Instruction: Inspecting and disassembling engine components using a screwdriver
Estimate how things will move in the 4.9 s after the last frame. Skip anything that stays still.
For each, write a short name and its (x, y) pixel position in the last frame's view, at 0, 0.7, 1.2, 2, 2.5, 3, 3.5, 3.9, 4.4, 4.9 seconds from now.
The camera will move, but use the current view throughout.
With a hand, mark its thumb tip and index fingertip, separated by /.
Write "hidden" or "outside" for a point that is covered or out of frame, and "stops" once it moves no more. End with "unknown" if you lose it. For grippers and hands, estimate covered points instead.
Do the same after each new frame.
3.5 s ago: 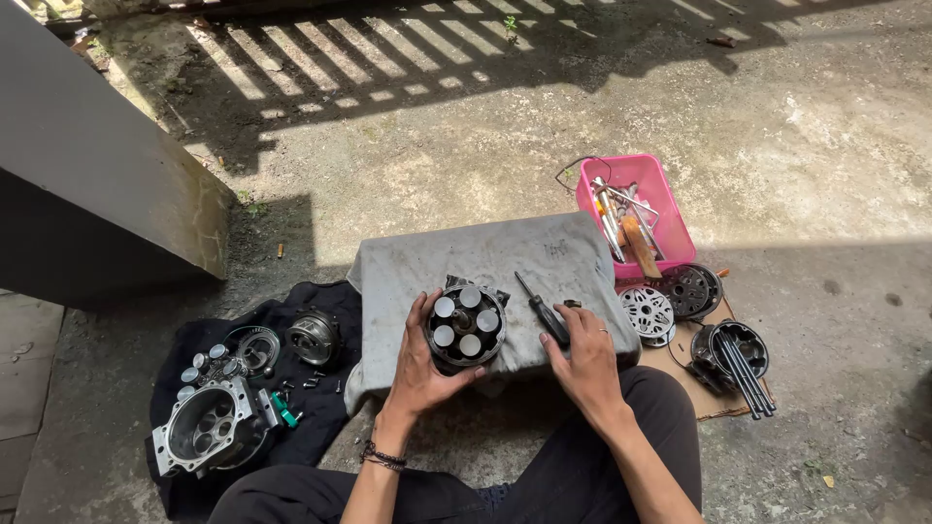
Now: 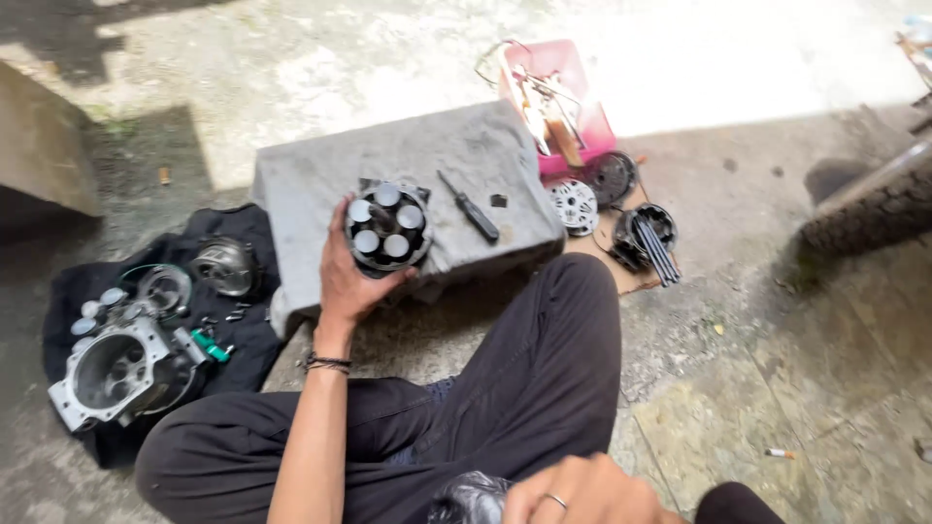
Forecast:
five-piston compressor assembly: (386, 227) (385, 212) stops
black-handled screwdriver: (470, 210) (469, 196) (477, 228) (453, 241) (457, 232) (467, 228) stops
right hand: outside (481, 213)/(488, 203) (511, 235)/(497, 229) (454, 252)/(453, 233) (456, 239)/(456, 224) (467, 234)/(464, 226) (463, 239)/(460, 226) (463, 236)/(461, 223) stops

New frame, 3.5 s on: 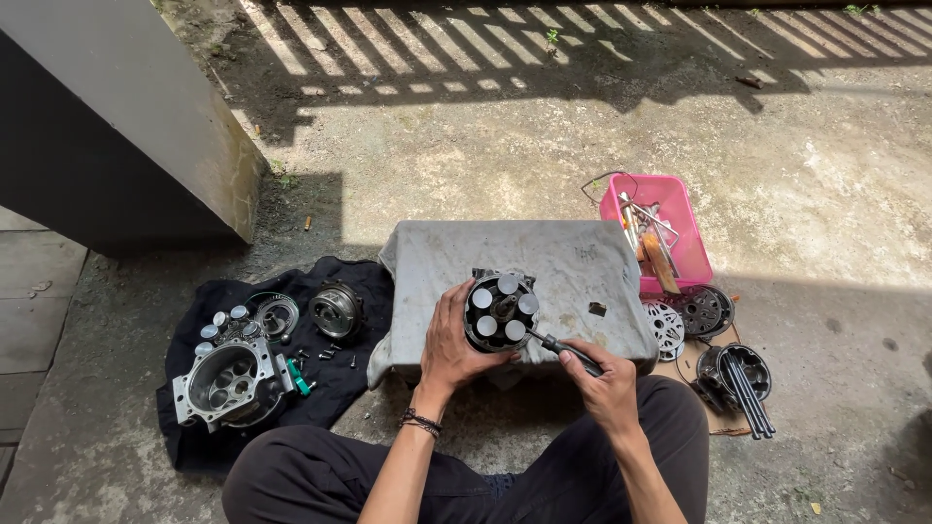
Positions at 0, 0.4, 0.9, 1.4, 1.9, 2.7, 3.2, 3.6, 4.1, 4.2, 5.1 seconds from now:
black-handled screwdriver: (566, 351) (567, 347) (567, 342) (566, 344) (598, 337) (567, 336) (558, 336) (566, 341) (603, 339) (605, 325) (571, 324)
right hand: (565, 357)/(563, 343) (566, 353)/(564, 340) (567, 350)/(564, 338) (561, 347)/(559, 340) (602, 348)/(599, 338) (561, 336)/(563, 329) (551, 338)/(554, 328) (558, 342)/(560, 336) (604, 342)/(608, 335) (605, 333)/(609, 324) (570, 342)/(574, 319)

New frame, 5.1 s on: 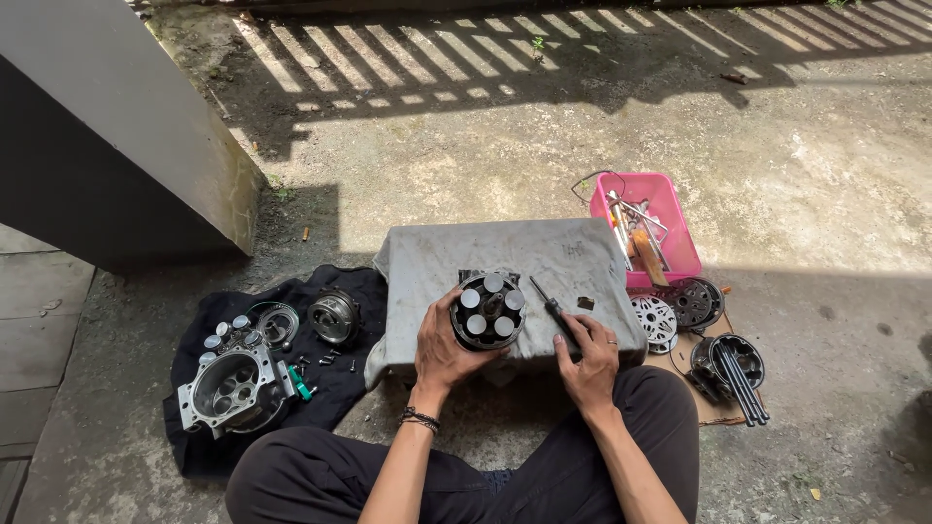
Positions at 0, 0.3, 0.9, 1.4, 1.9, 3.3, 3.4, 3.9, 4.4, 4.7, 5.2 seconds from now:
five-piston compressor assembly: (488, 310) (488, 309) (486, 309) (486, 309) (478, 309) (492, 298) (494, 298) (495, 301) (497, 303) (491, 306) (508, 297)
right hand: (557, 333)/(559, 310) (557, 333)/(560, 312) (557, 331)/(560, 310) (540, 324)/(558, 298) (475, 261)/(481, 313) (508, 190)/(521, 232) (512, 190)/(526, 231) (513, 197)/(529, 237) (516, 201)/(532, 240) (493, 209)/(515, 247) (549, 192)/(559, 233)

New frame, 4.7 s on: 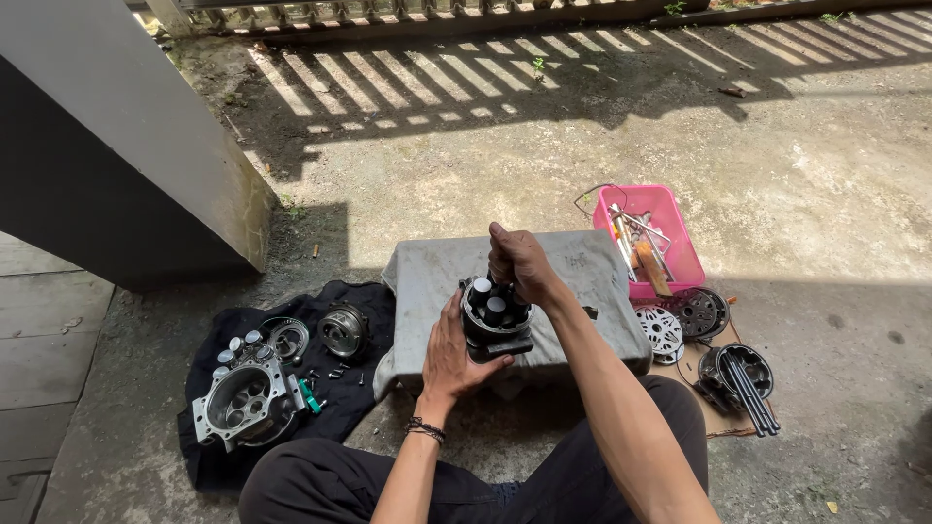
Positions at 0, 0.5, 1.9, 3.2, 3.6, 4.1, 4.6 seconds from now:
five-piston compressor assembly: (495, 314) (511, 305) (493, 317) (494, 319) (495, 320) (496, 324) (486, 326)
left hand: (513, 359)/(461, 287) (510, 346)/(480, 295) (477, 355)/(463, 310) (472, 319)/(459, 308) (469, 322)/(464, 310) (457, 310)/(460, 315) (451, 319)/(452, 318)
right hand: (496, 219)/(518, 256) (550, 202)/(561, 243) (480, 231)/(505, 268) (478, 231)/(501, 272) (480, 231)/(502, 273) (479, 234)/(500, 278) (478, 271)/(492, 316)

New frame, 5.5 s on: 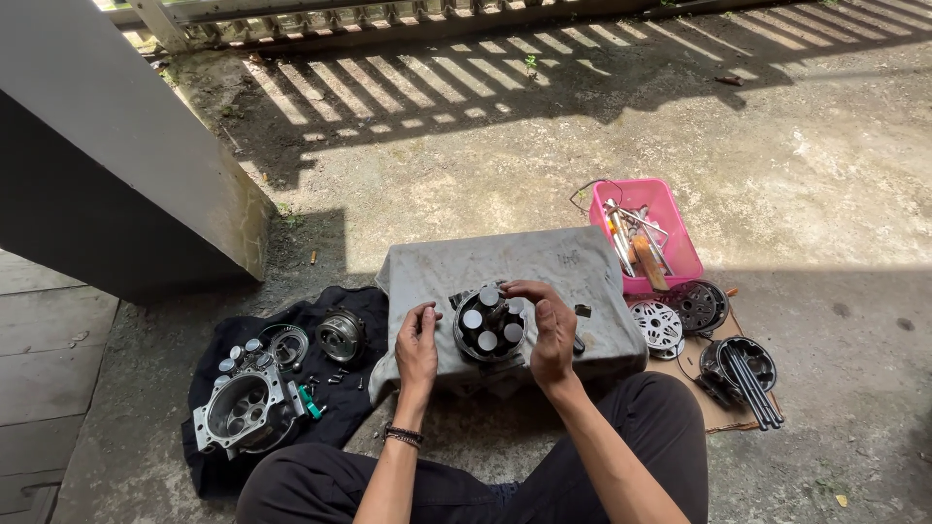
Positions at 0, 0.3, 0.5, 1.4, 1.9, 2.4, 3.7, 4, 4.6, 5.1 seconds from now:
five-piston compressor assembly: (488, 323) (488, 323) (488, 323) (491, 326) (489, 322) (461, 290) stops
left hand: (431, 310)/(437, 307) (458, 321)/(450, 294) (452, 327)/(445, 296) (504, 332)/(485, 291) (493, 296)/(491, 307) (462, 252)/(467, 267) (529, 359)/(530, 341) (575, 331)/(582, 316) (485, 342)/(470, 373) (507, 367)/(498, 352)
right hand: (544, 294)/(506, 295) (594, 306)/(585, 298) (588, 324)/(591, 313) (585, 332)/(593, 317) (582, 335)/(586, 321) (576, 336)/(579, 324) (591, 317)/(594, 308) (587, 316)/(587, 310) (590, 320)/(585, 308) (702, 320)/(706, 306)

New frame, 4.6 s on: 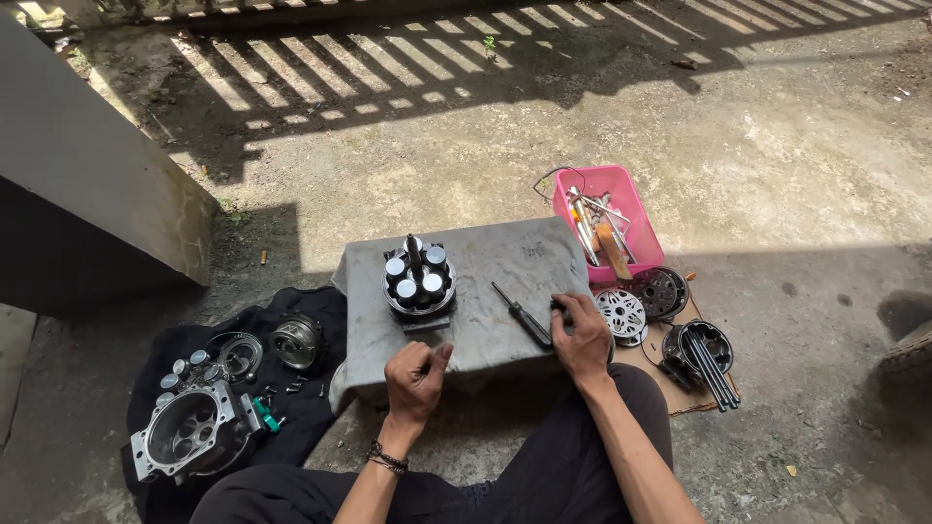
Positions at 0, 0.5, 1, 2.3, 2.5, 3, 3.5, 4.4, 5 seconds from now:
bunch of long bolts: (711, 374) (711, 374) (725, 377) (676, 344) (667, 345) (659, 349) (657, 353) (667, 380) (703, 380)
black cylinder block: (696, 354) (696, 354) (696, 354) (696, 354) (696, 354) (696, 354) (696, 354) (708, 368) (749, 335)
left hand: (450, 341)/(436, 373) (474, 365)/(464, 351) (686, 398)/(696, 383) (675, 351)/(678, 337) (667, 356)/(657, 348) (661, 374)/(649, 370) (653, 376)/(646, 372) (667, 366)/(655, 361) (722, 325)/(698, 310)
right hand: (557, 312)/(552, 300) (665, 309)/(669, 295) (723, 381)/(750, 373) (656, 363)/(663, 354) (653, 360)/(665, 354) (647, 373)/(653, 364) (651, 384)/(658, 378) (721, 383)/(713, 399) (776, 358)/(760, 368)

